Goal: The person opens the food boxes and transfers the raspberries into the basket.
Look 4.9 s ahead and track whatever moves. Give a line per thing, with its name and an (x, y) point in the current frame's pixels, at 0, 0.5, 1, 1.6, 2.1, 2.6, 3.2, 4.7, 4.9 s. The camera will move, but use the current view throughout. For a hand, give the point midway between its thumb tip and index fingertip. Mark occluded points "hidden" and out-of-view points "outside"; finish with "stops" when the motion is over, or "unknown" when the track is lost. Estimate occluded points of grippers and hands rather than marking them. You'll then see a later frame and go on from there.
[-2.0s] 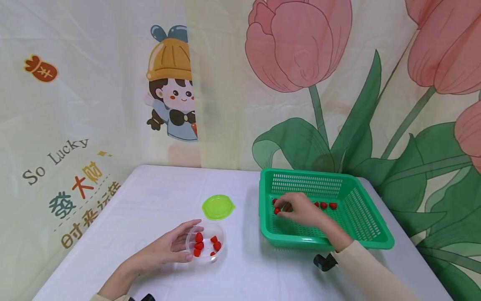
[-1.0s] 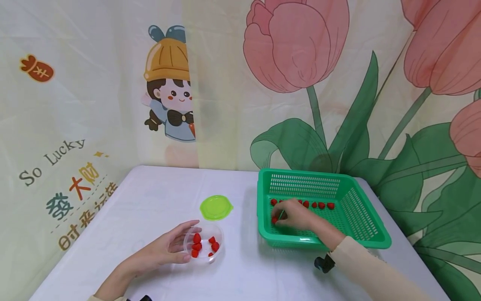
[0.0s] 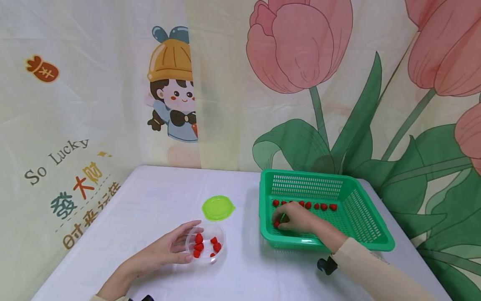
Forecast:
right hand: (262, 222) (262, 223) (261, 207) (227, 214) (203, 233) (196, 245) (196, 254) stops

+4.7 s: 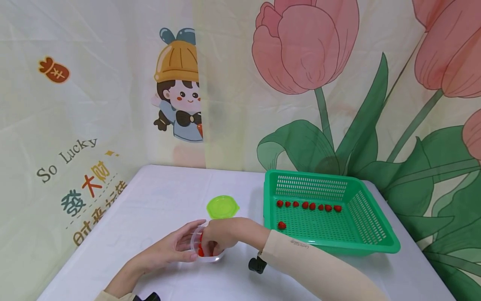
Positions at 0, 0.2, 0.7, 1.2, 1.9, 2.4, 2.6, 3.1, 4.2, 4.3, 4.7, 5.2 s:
red raspberry: hidden hidden (227, 233) (266, 211) (291, 212) (293, 218) (292, 220) (292, 224) stops
right hand: (200, 254) (200, 252) (216, 233) (253, 211) (278, 213) (279, 218) (279, 220) (279, 223) (278, 225) (278, 225) (279, 218) (261, 208)

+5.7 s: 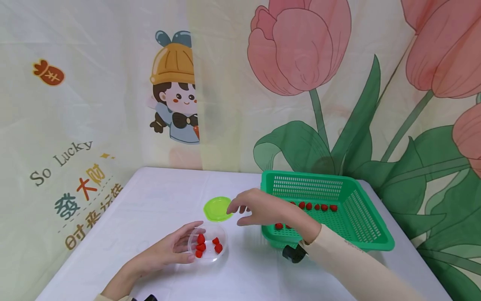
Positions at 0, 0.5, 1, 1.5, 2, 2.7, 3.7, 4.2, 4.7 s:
red raspberry: (201, 239) (201, 239) (201, 239) (201, 239) (201, 239) (205, 247) (252, 213) (286, 211) (299, 218)
right hand: (221, 219) (206, 231) (195, 241) (191, 242) (191, 245) (193, 250) (237, 218) (271, 215) (283, 220)

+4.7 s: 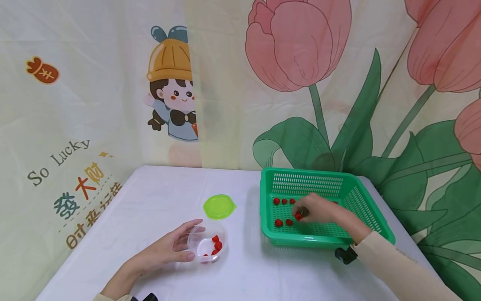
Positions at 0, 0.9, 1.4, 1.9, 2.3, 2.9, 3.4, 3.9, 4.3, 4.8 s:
right hand: (283, 218) (283, 223) (283, 224) (274, 214) (239, 216) (200, 233) (193, 244) (191, 252) stops

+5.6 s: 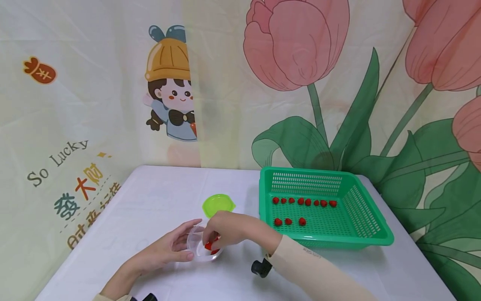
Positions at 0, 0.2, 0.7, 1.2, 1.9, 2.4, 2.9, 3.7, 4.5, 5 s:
red raspberry: (208, 246) (213, 242) (245, 221) (286, 212) (305, 215) (308, 219) stops
right hand: (197, 246) (203, 241) (233, 223) (272, 213) (292, 215) (293, 218) (294, 220) (294, 218) (255, 210) (220, 221)

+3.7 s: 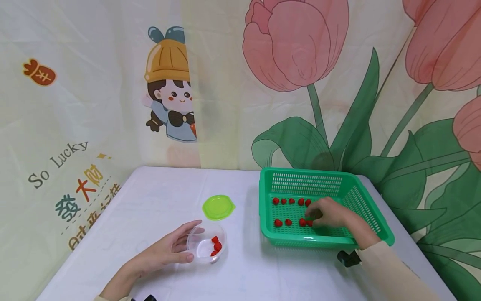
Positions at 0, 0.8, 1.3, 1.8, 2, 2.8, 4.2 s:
right hand: (294, 218) (255, 211) (220, 222) (200, 236) (199, 240) (201, 251) (198, 247)

